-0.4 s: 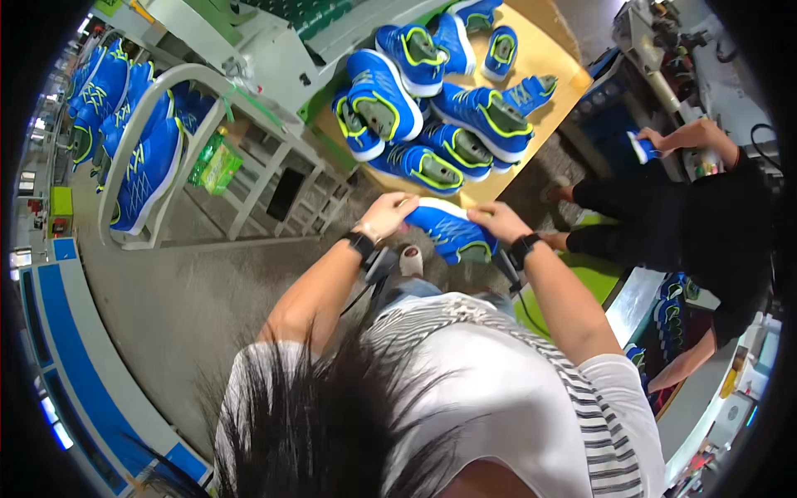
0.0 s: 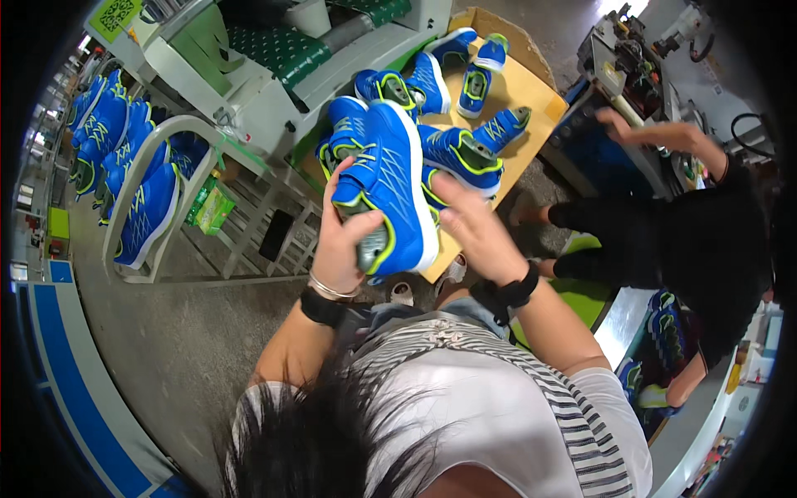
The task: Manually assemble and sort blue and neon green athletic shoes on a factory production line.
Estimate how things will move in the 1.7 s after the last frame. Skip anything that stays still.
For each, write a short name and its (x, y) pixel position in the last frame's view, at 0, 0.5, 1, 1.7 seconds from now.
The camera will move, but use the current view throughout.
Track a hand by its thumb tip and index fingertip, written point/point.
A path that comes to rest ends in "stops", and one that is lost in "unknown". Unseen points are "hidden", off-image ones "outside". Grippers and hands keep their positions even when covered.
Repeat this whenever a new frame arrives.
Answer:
blue and neon green athletic shoe: (384, 190) (356, 67) (271, 22) outside
blue and neon green athletic shoe: (461, 157) (501, 108) outside hidden
left hand: (383, 221)/(356, 165) (330, 80)/(319, 67) (273, 28)/(237, 22) (473, 85)/(462, 64)
right hand: (443, 213)/(440, 180) (517, 91)/(517, 78) outside (524, 154)/(522, 131)

